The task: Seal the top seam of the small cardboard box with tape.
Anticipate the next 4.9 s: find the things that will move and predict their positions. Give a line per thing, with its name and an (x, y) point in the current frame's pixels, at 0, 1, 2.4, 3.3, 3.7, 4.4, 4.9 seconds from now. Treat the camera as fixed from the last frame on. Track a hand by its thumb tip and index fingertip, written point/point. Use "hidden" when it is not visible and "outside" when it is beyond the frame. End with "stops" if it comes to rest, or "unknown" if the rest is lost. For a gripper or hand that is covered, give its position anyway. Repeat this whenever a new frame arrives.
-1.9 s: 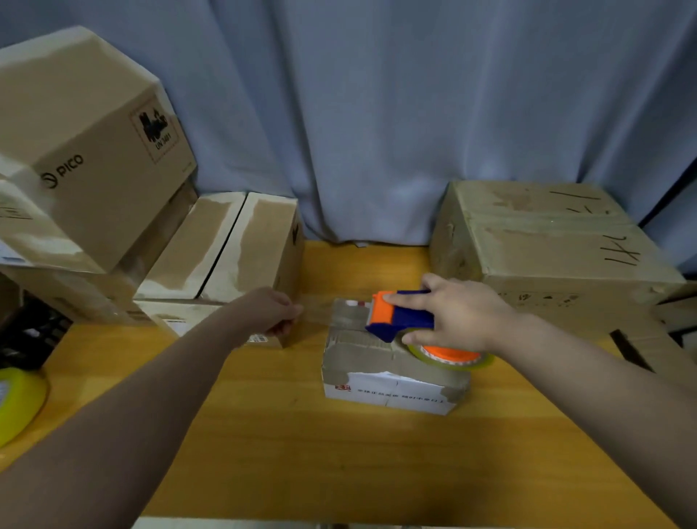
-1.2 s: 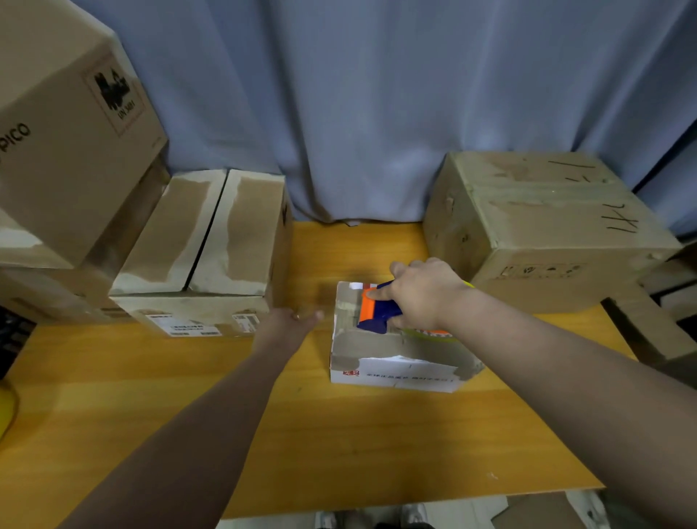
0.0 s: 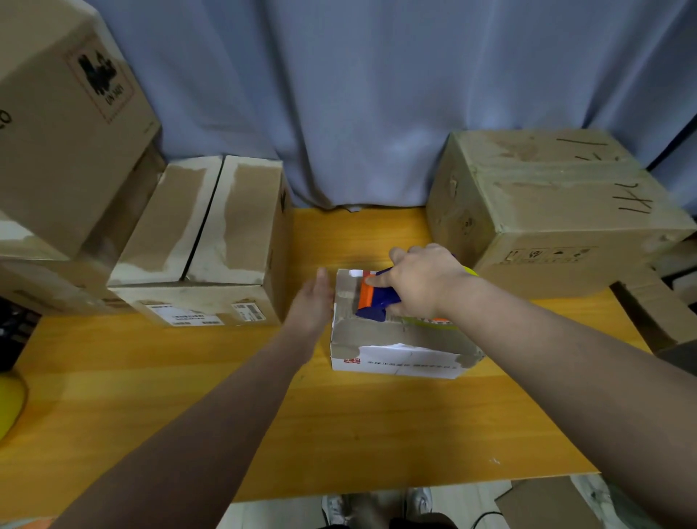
small brown and white cardboard box: (401, 326) (396, 324) (389, 319) (365, 298) (366, 299) (369, 301) (378, 289)
blue and orange tape dispenser with tape roll: (408, 297) (405, 287) (480, 300) (490, 301) (491, 303) (548, 313) (519, 347)
left hand: (324, 265)/(342, 281) (351, 350)/(358, 263) (409, 359)/(408, 265) (449, 340)/(419, 273) (457, 342)/(424, 263) (441, 297)/(426, 263) (450, 302)/(443, 267)
right hand: (374, 299)/(356, 268) (376, 296)/(352, 256) (458, 309)/(434, 269) (470, 306)/(447, 270) (469, 310)/(448, 272) (527, 321)/(501, 282) (498, 327)/(486, 320)

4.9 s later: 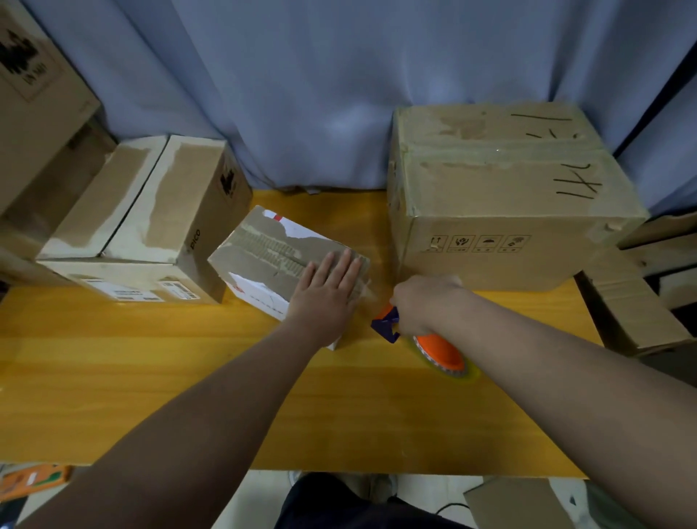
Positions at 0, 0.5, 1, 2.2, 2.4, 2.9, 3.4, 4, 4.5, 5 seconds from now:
small brown and white cardboard box: (288, 273) (305, 268) (304, 267) (307, 265) (310, 263) (314, 259) (311, 259) (319, 259) (318, 258) (315, 250)
blue and orange tape dispenser with tape roll: (425, 339) (458, 357) (456, 352) stops
left hand: (360, 290)/(358, 252) (338, 304)/(353, 267) (341, 307)/(353, 270) (341, 312)/(330, 264) (338, 313)/(333, 260) (337, 315)/(328, 279) (326, 291)/(333, 265) (311, 219)/(316, 193) (314, 209)/(301, 210) (351, 312)/(339, 253)
right hand: (406, 318)/(401, 310) (451, 334)/(463, 326) (340, 307)/(343, 315) (340, 314)/(357, 321) (355, 315)/(370, 298) (344, 300)/(342, 268) (340, 290)/(343, 271) (344, 245)/(345, 233) (344, 243)/(348, 233) (373, 252)/(365, 279)

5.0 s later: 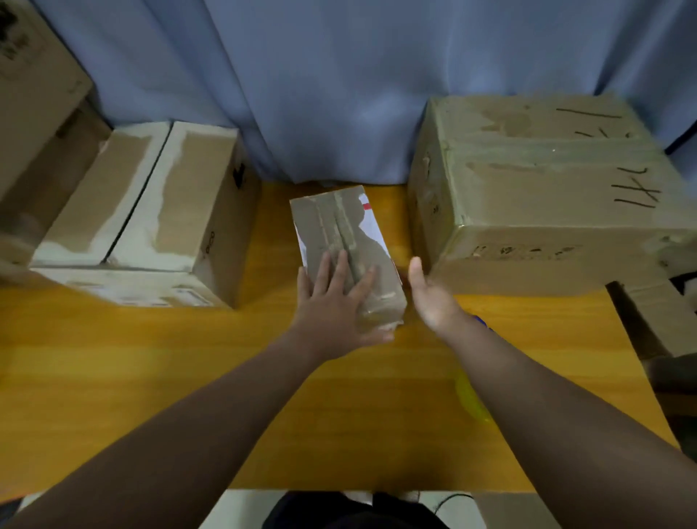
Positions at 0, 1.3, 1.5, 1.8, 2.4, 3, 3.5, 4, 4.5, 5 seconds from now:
blue and orange tape dispenser with tape roll: (477, 376) (402, 331) (378, 355) (352, 345) (415, 316) (413, 312) (413, 316) stops
left hand: (391, 328)/(374, 262) (365, 293)/(367, 321) (324, 310)/(317, 335) (294, 304)/(290, 319) (283, 298)/(257, 326) (291, 305)/(266, 336) (308, 309)/(287, 340) (281, 295)/(305, 295) (294, 317)/(286, 289) (329, 326)/(344, 274)
right hand: (411, 260)/(398, 287) (397, 348)/(392, 274) (371, 363)/(341, 271) (346, 335)/(299, 269) (384, 319)/(357, 269) (382, 323)/(356, 281) (383, 324)/(357, 280) (379, 324)/(356, 277) stops

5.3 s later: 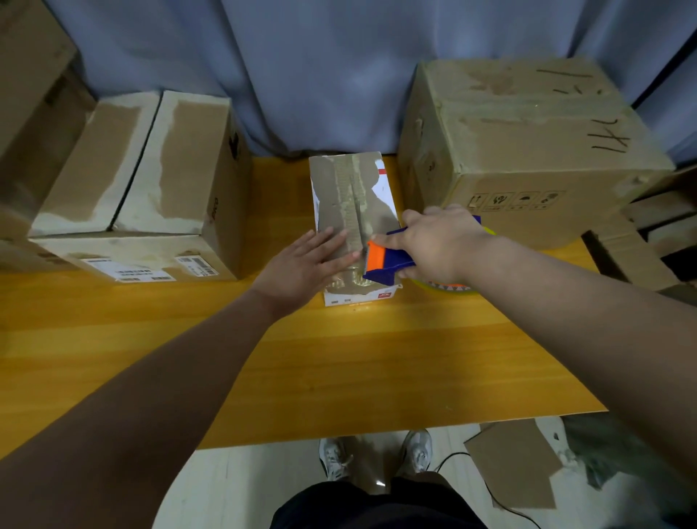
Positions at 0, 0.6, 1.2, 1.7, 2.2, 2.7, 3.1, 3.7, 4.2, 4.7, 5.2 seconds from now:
small brown and white cardboard box: (354, 227) (354, 227) (354, 227) (354, 227) (345, 224) (344, 224) (340, 224) stops
blue and orange tape dispenser with tape roll: (421, 256) (426, 253) (487, 243) (474, 247) (441, 268) (484, 265) (482, 264) (466, 287) (462, 299) (487, 291) (463, 311)
left hand: (337, 273)/(357, 247) (368, 304)/(353, 240) (362, 306)/(352, 241) (401, 301)/(389, 238) (372, 291)/(376, 235) (376, 280)/(377, 231) (369, 271)/(360, 224) (388, 269)/(353, 231) (385, 269)/(353, 230) (386, 269)/(353, 233) (389, 268)/(353, 238)
right hand: (391, 267)/(367, 226) (402, 274)/(362, 226) (454, 258)/(413, 224) (442, 260)/(405, 229) (407, 273)/(377, 235) (453, 278)/(420, 235) (452, 271)/(413, 241) (446, 278)/(416, 259) (435, 282)/(445, 276) (472, 270)/(482, 250) (442, 281)/(449, 238)

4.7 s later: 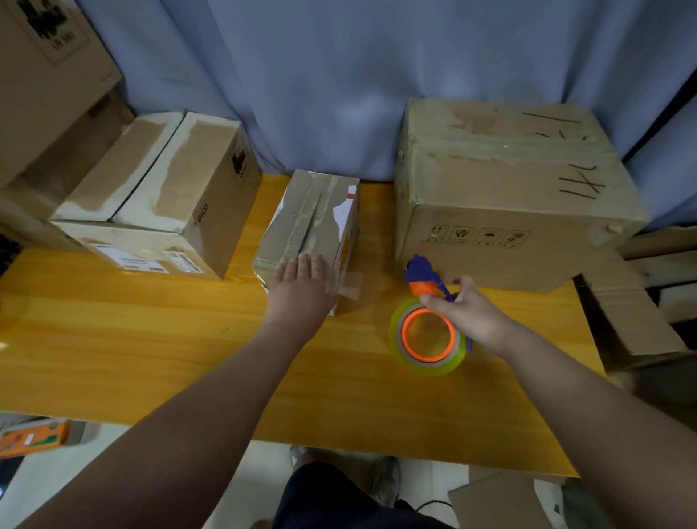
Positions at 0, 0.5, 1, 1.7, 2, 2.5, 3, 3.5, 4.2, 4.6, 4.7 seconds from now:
small brown and white cardboard box: (308, 239) (305, 235) (298, 235) (292, 237) (294, 240) (302, 245) (299, 245) (300, 246) (302, 242) stops
blue and orange tape dispenser with tape roll: (429, 321) (410, 339) stops
left hand: (337, 286)/(314, 248) (339, 285)/(313, 253) (323, 283)/(308, 261) (321, 306)/(303, 257) (302, 308)/(301, 252) (253, 278)/(280, 250) (258, 274)/(282, 244) (259, 276)/(281, 247) (258, 282)/(279, 258) (270, 275)/(290, 260) (274, 279)/(296, 261)
right hand: (419, 298)/(441, 281) (395, 306)/(408, 264) (330, 287)/(335, 270) (345, 287)/(323, 314) (329, 282)/(328, 294) (333, 295)/(329, 306) (349, 303)/(355, 293) (328, 308)/(323, 295) (309, 296)/(303, 265) (320, 287)/(312, 257) (321, 285)/(310, 257)

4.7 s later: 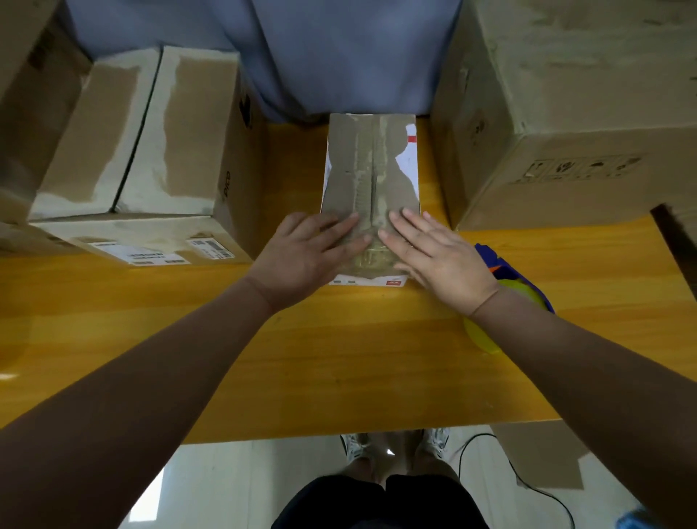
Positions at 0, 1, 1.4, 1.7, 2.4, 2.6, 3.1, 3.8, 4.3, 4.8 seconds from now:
small brown and white cardboard box: (371, 199) (371, 194) (368, 195) (369, 198) (362, 212) (359, 222) (354, 239) (395, 190) stops
blue and orange tape dispenser with tape roll: (506, 297) (506, 297) (506, 297) (506, 297) (506, 297) (506, 297) (506, 297) (506, 302) (512, 326) (562, 240)
left hand: (341, 256)/(366, 230) (376, 263)/(381, 213) (398, 251)/(396, 203) (324, 251)/(344, 214) (366, 271)/(376, 259) (395, 271)/(402, 258) (305, 303)/(326, 234) (391, 242)/(373, 196) (437, 285)/(416, 288) (518, 202)/(496, 239)
right hand: (397, 254)/(382, 222) (376, 256)/(391, 196) (403, 226)/(420, 192) (406, 223)/(420, 190) (421, 214)/(444, 224) (427, 242)/(437, 227) (415, 184)/(444, 164) (494, 267)/(493, 232) (500, 317)/(508, 288) (520, 246)/(508, 158)

